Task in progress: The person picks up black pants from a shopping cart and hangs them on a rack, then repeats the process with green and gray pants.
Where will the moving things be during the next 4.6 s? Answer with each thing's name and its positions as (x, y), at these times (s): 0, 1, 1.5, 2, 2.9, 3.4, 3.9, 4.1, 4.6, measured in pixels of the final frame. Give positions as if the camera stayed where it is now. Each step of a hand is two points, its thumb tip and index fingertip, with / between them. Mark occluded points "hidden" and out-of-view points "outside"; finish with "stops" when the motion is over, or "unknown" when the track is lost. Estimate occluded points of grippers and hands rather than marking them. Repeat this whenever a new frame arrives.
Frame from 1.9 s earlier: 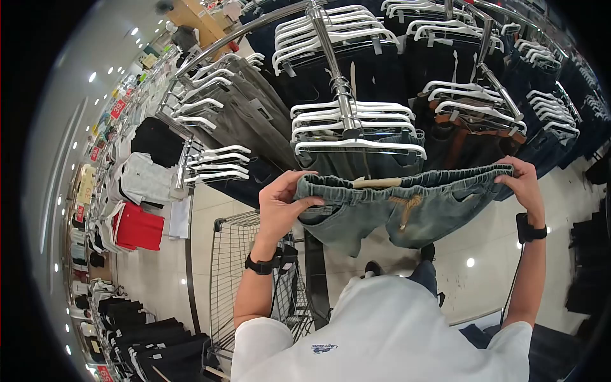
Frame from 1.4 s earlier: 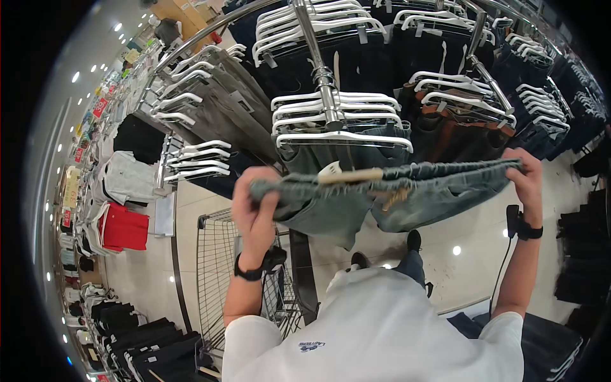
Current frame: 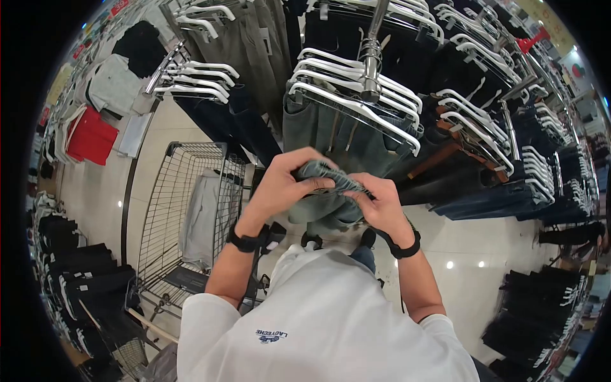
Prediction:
green denim shorts: (329, 196) (331, 189) (334, 170) (337, 177) (330, 179) (325, 184) (315, 180) (325, 179) (340, 173)
white clip hanger: (355, 108) (355, 108) (359, 111) (374, 112) (373, 124) (371, 122) (361, 122) (358, 126) (362, 128)
left hand: (329, 189)/(331, 170) (308, 173)/(311, 155) (304, 100)/(301, 82) (314, 127)/(308, 121) (308, 131)/(301, 125) (313, 151)/(309, 139) (297, 150)/(300, 132) (291, 148)/(296, 129) (294, 139)/(298, 126)
right hand: (349, 192)/(346, 180) (331, 177)/(329, 160) (328, 147)/(329, 135) (329, 152)/(329, 144) (322, 147)/(319, 139) (320, 155)/(325, 141) (361, 194)/(366, 183) (388, 185)/(393, 178) (418, 167)/(424, 156)

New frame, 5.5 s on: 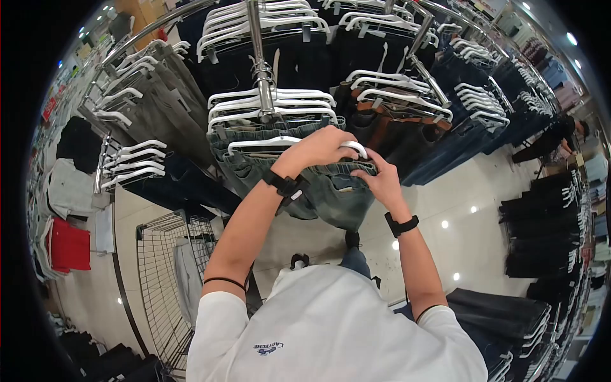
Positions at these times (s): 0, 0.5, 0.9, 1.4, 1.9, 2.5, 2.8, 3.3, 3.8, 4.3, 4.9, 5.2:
green denim shorts: (320, 191) (317, 196) (316, 197) (318, 193) (316, 196) (288, 177) stops
white clip hanger: (291, 142) (296, 143) (294, 144) (291, 143) (288, 144) (267, 140) (267, 144) (268, 127) (279, 124) stops
wire shopping cart: (177, 286) (177, 286) (177, 286) (177, 286) (177, 286) (177, 286) (177, 286) (177, 286) (177, 286) (177, 286) (177, 286) (145, 322)
left hand: (355, 155)/(356, 147) (352, 154)/(349, 147) (350, 153)/(346, 148) (348, 155)/(345, 149) (346, 150)/(350, 136) (268, 277)/(265, 275) (276, 310)/(275, 309) (261, 304)/(263, 303) (256, 316)/(257, 313) outside outside outside
right hand: (354, 172)/(364, 150) (361, 173)/(366, 166) (358, 167)/(364, 164) (356, 171)/(370, 156) (357, 159)/(369, 145) (295, 135)/(294, 130) (297, 108)/(291, 107) (274, 130)/(281, 121) (313, 164)/(304, 157) (314, 207)/(305, 202) (223, 235)/(221, 229) (181, 246)/(191, 243)

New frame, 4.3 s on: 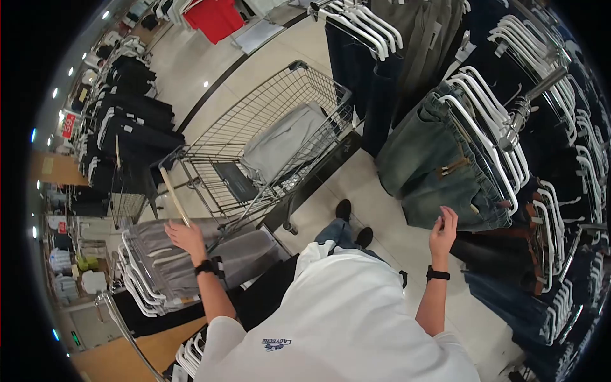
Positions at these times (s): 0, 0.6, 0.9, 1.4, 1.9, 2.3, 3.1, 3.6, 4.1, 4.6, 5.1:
light gray pants: (286, 143) (286, 143) (286, 143) (286, 143) (286, 143) (286, 139) (278, 130) (255, 103) (236, 65) (424, 215) (422, 220)
wire shopping cart: (263, 153) (263, 153) (253, 146) (251, 137) (250, 124) (253, 112) (265, 99) stops
left hand: (189, 223)/(170, 219) (195, 227)/(188, 229) (183, 216)/(177, 217) (185, 201)/(179, 204) (248, 154)/(241, 158) (250, 154)/(248, 158) (238, 126)/(232, 128) (215, 75)/(210, 75) (200, 20)/(203, 15) (379, 247)/(421, 202) (414, 206)/(432, 201)
right hand: (441, 218)/(442, 208) (365, 146)/(367, 141) (319, 111)/(326, 118) (323, 111)/(331, 109) (294, 124)/(301, 131) (296, 128)/(311, 131) (342, 157)/(352, 153) (366, 162)/(372, 159) (271, 123)/(293, 47) (431, 212)/(446, 204) (441, 245)/(448, 235)

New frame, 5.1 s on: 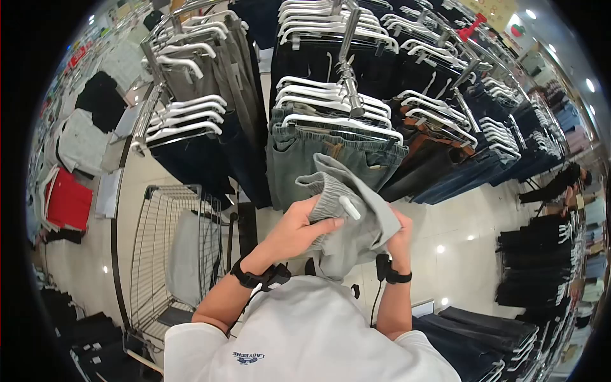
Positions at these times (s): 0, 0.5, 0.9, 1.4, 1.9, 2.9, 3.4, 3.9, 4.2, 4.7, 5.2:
light gray pants: (348, 215) (316, 190) (324, 196) (323, 209) (304, 209) (219, 226) (207, 215) (217, 214) (222, 221) (214, 229) (207, 214)
white clip hanger: (186, 48) (186, 48) (186, 48) (186, 48) (186, 48) (186, 48) (178, 29) (190, 33) (183, 54) (196, 71) (227, 94)
left hand: (340, 224)/(346, 208) (323, 203)/(323, 169) (332, 227)/(344, 181) (289, 244)/(269, 182) (266, 172)/(274, 163) (189, 240)/(193, 224) (178, 235)/(181, 218) (181, 209)/(185, 204) (185, 221)/(185, 214) (183, 225)/(182, 217) (174, 202)/(172, 197)
right hand: (380, 218)/(377, 207) (384, 239)/(411, 219) (319, 233)/(358, 194) (346, 203)/(347, 160) (355, 233)/(360, 185) (185, 70)/(192, 57) (194, 35)/(198, 38) (233, 39)/(231, 47) (223, 55)/(220, 63) (235, 84)/(229, 84) (284, 120)/(274, 121)

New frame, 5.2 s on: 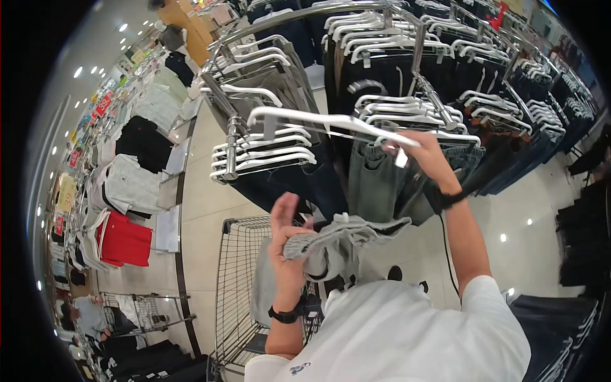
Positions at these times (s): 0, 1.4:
light gray pants: (339, 244) (443, 255)
white clip hanger: (336, 121) (463, 223)
left hand: (316, 240)/(311, 234) (436, 236)/(441, 231)
right hand: (402, 143)/(390, 145) (454, 240)/(451, 220)

